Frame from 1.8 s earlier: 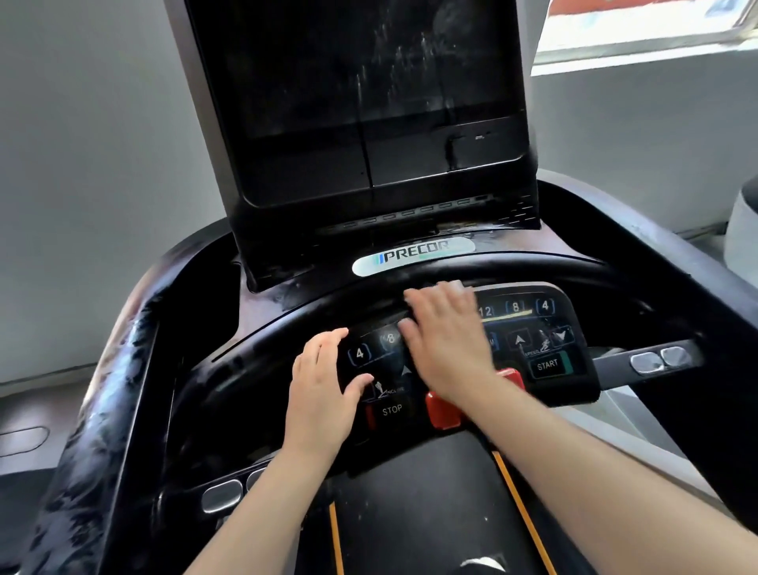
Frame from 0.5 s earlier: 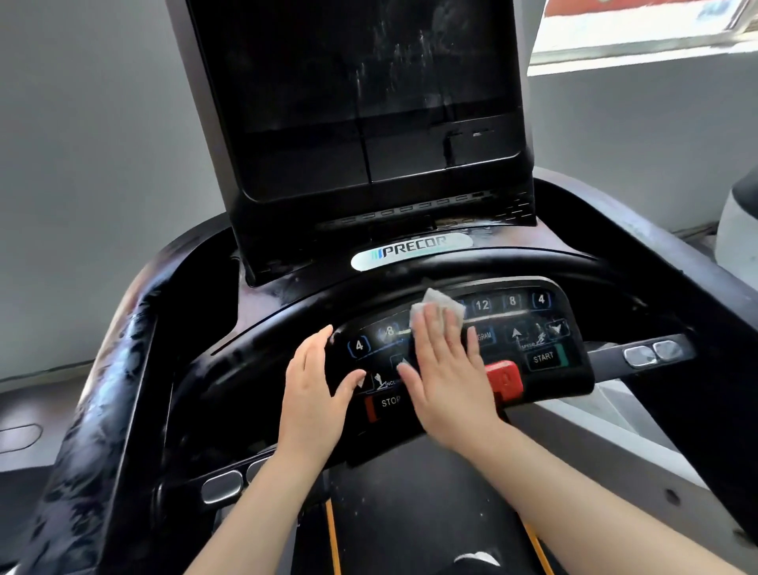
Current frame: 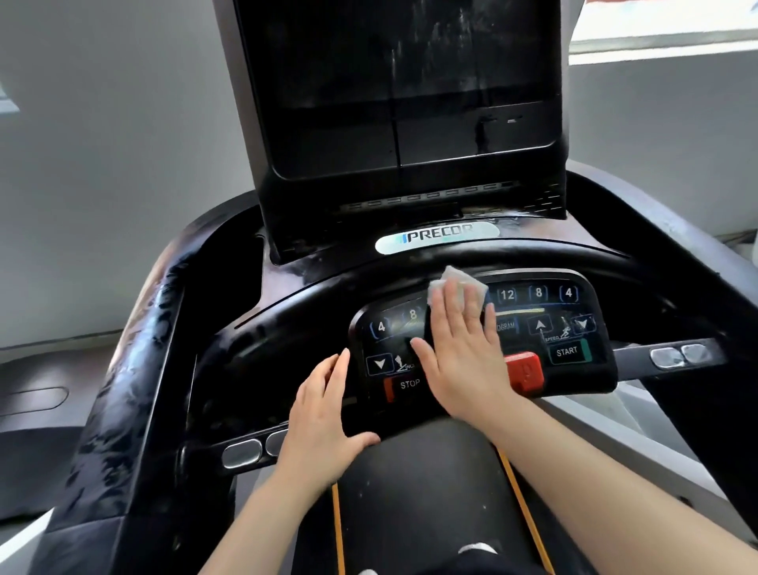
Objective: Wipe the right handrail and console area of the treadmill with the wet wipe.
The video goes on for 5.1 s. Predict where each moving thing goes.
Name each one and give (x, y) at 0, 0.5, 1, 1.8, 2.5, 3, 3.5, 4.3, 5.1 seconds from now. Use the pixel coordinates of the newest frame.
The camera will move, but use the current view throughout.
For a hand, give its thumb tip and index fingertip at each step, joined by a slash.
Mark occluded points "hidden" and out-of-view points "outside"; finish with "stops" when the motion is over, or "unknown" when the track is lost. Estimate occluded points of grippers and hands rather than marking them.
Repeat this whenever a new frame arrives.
white wet wipe: (457, 286) (473, 281) (405, 363) (381, 367) (431, 418) (460, 296) (417, 351) (434, 323) (529, 280)
left hand: (382, 430)/(342, 339) (380, 431)/(342, 342) (376, 439)/(345, 351) (367, 439)/(337, 359) (329, 435)/(343, 366) (360, 435)/(352, 360) (381, 442)/(361, 357) (387, 434)/(369, 344) (382, 453)/(353, 354)
right hand: (416, 339)/(438, 281) (432, 331)/(461, 279) (405, 430)/(398, 375) (378, 434)/(370, 378) (443, 453)/(417, 416) (421, 345)/(450, 300) (406, 415)/(409, 354) (453, 341)/(443, 315) (479, 308)/(519, 271)

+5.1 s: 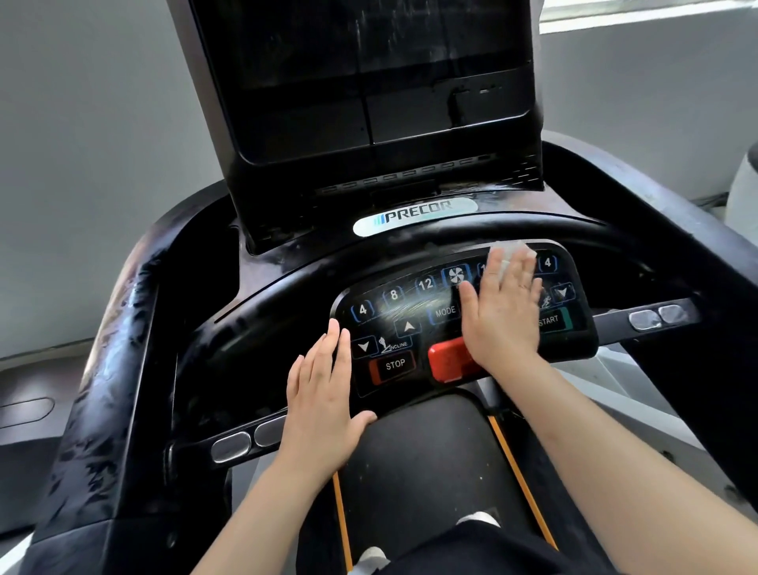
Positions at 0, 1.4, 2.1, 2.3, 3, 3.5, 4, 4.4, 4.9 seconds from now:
white wet wipe: (510, 251) (441, 327) (422, 342) (478, 323) (465, 344) (403, 363) (473, 380) (483, 369) (531, 346)
left hand: (374, 433)/(339, 337) (386, 437)/(360, 345) (389, 430)/(375, 337) (383, 428)/(371, 337) (377, 433)/(391, 348) (365, 396)/(377, 340) (381, 405)/(397, 347) (402, 408)/(417, 342) (427, 417)/(433, 347)
right hand: (462, 283)/(500, 244) (411, 351)/(438, 344) (411, 401)/(418, 351) (466, 357)/(471, 326) (438, 402)/(457, 349) (391, 428)/(395, 372) (500, 410)/(473, 376) (507, 406)/(484, 367) (557, 373)/(531, 341)

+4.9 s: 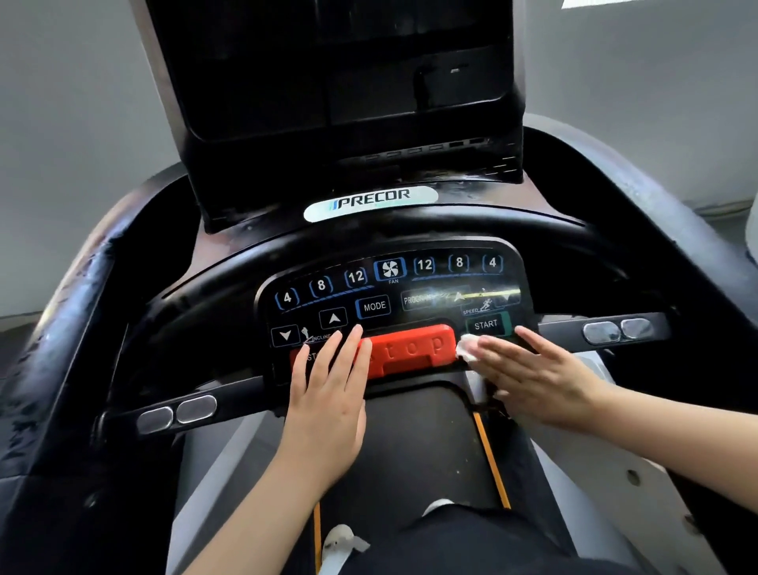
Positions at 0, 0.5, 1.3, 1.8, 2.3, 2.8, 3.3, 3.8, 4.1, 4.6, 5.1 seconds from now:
white wet wipe: (467, 347) (426, 328) (413, 270) (384, 244) (419, 248) (460, 269) (471, 316) (516, 298) (488, 319) (519, 313) (503, 272)
left hand: (353, 410)/(360, 340) (356, 413)/(358, 344) (373, 360)/(362, 342) (368, 363)/(362, 336) (381, 365)/(375, 322) (395, 362)/(388, 320) (400, 367)/(397, 328) (414, 365)/(423, 320) (420, 371)/(435, 323) (428, 369)/(430, 319) (439, 372)/(445, 319)
right hand: (492, 377)/(465, 342) (435, 388)/(425, 334) (400, 315)/(409, 279) (369, 298)/(371, 247) (400, 291)/(410, 245) (443, 313)/(449, 275) (458, 364)/(465, 316) (503, 322)/(528, 284) (463, 360)/(480, 316) (481, 349)/(510, 315) (470, 320)/(488, 280)

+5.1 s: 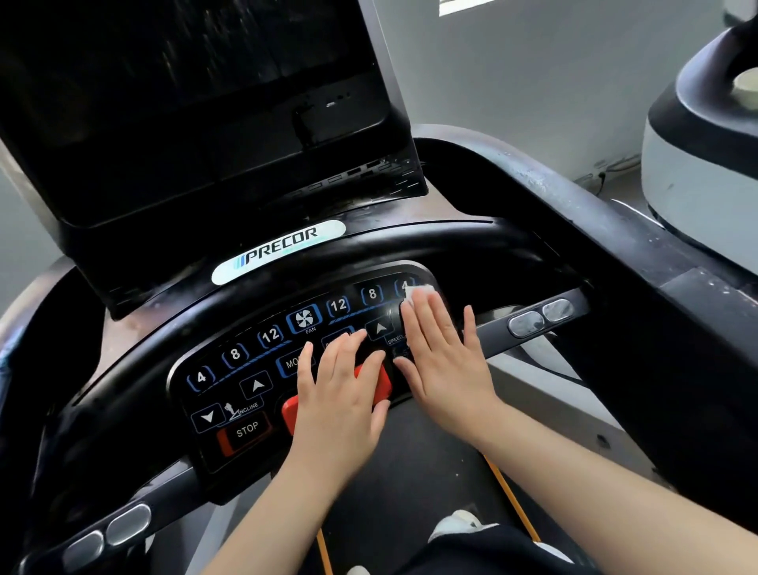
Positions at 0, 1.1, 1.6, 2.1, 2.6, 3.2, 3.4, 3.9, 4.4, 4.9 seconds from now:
white wet wipe: (419, 293) (456, 331) (441, 372) (466, 330) (484, 333) (550, 298) (490, 319) (478, 334) (473, 329) (464, 331)
left hand: (381, 408)/(373, 354) (382, 404)/(389, 355) (384, 403)/(395, 354) (407, 400)/(417, 350) (422, 399)/(431, 349) (436, 400)/(451, 343) (436, 399)/(451, 342) (435, 397)/(451, 342) (433, 402)/(456, 342) (432, 402)/(452, 345)
right hand: (398, 349)/(409, 303) (430, 347)/(461, 311) (413, 413)/(437, 364) (475, 353)/(474, 324) (507, 344)/(494, 327) (587, 323)/(563, 296) (504, 336)/(486, 318) (500, 368)/(482, 339) (497, 372)/(474, 337) (495, 362)/(467, 330)

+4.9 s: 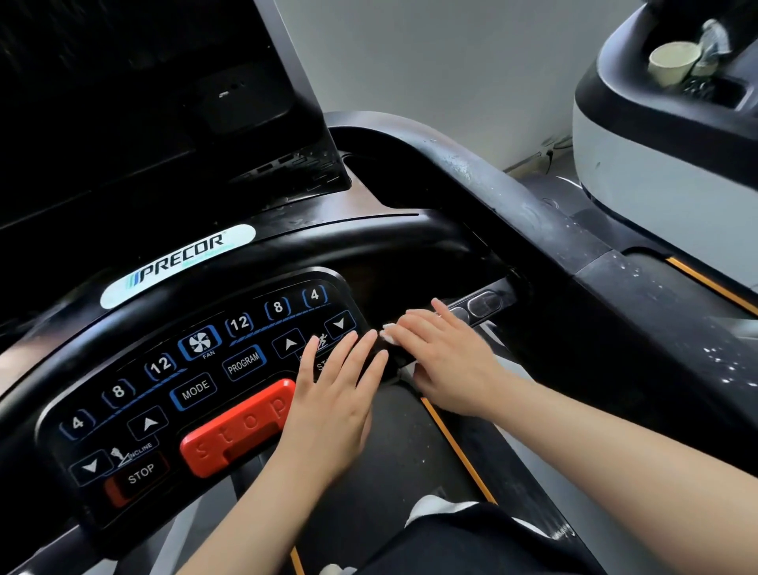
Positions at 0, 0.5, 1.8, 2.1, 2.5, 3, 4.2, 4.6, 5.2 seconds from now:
white wet wipe: (388, 334) (430, 312) (506, 285) (481, 307) (477, 322) (456, 333) (369, 262) (304, 155) (252, 97)
left hand: (358, 413)/(373, 352) (356, 412)/(371, 351) (364, 380)/(374, 343) (358, 383)/(372, 343) (347, 391)/(367, 345) (330, 417)/(360, 356) (317, 360)/(309, 305) (238, 302)/(216, 253) (144, 234)/(125, 170)
right hand: (419, 364)/(393, 332) (457, 355)/(438, 312) (480, 296)/(497, 281) (432, 313)/(480, 296) (430, 306)/(485, 309) (413, 311)/(467, 316) (358, 293)/(354, 259) (297, 196)/(292, 150) (228, 151)/(247, 97)

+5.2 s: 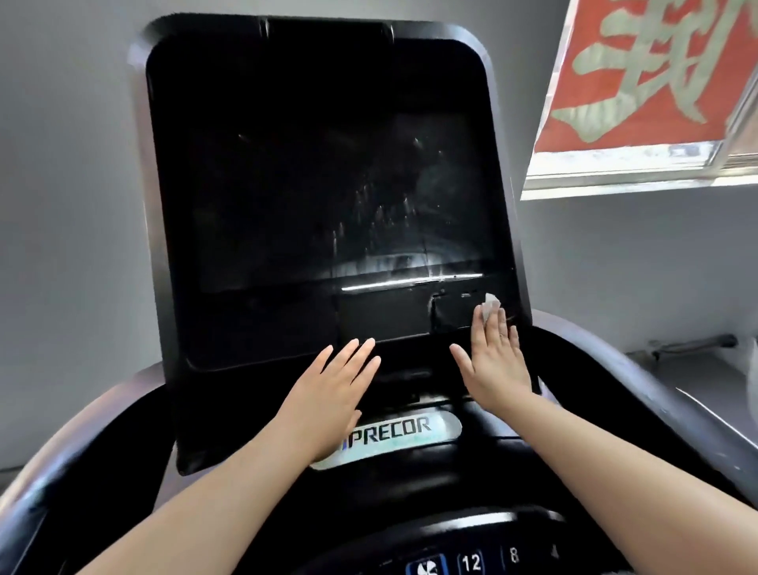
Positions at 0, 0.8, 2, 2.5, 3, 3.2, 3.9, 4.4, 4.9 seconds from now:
white wet wipe: (490, 307) (389, 334) (227, 404) (182, 393) (165, 362) (157, 273) (150, 333) (157, 298) (144, 310)
left hand: (368, 402)/(379, 345) (319, 414)/(344, 361) (185, 442)/(195, 374) (146, 397)/(143, 345) (150, 375)/(148, 335) (146, 376)/(145, 331) (135, 373)/(134, 327) (180, 307)/(149, 284) (185, 326)/(136, 294)
right hand: (453, 342)/(482, 303) (375, 377)/(391, 332) (268, 393)/(244, 388) (219, 407)/(204, 383) (195, 383)/(185, 357) (177, 302)/(183, 274) (182, 356)/(159, 332) (187, 292)/(187, 259) (190, 277)/(173, 234)

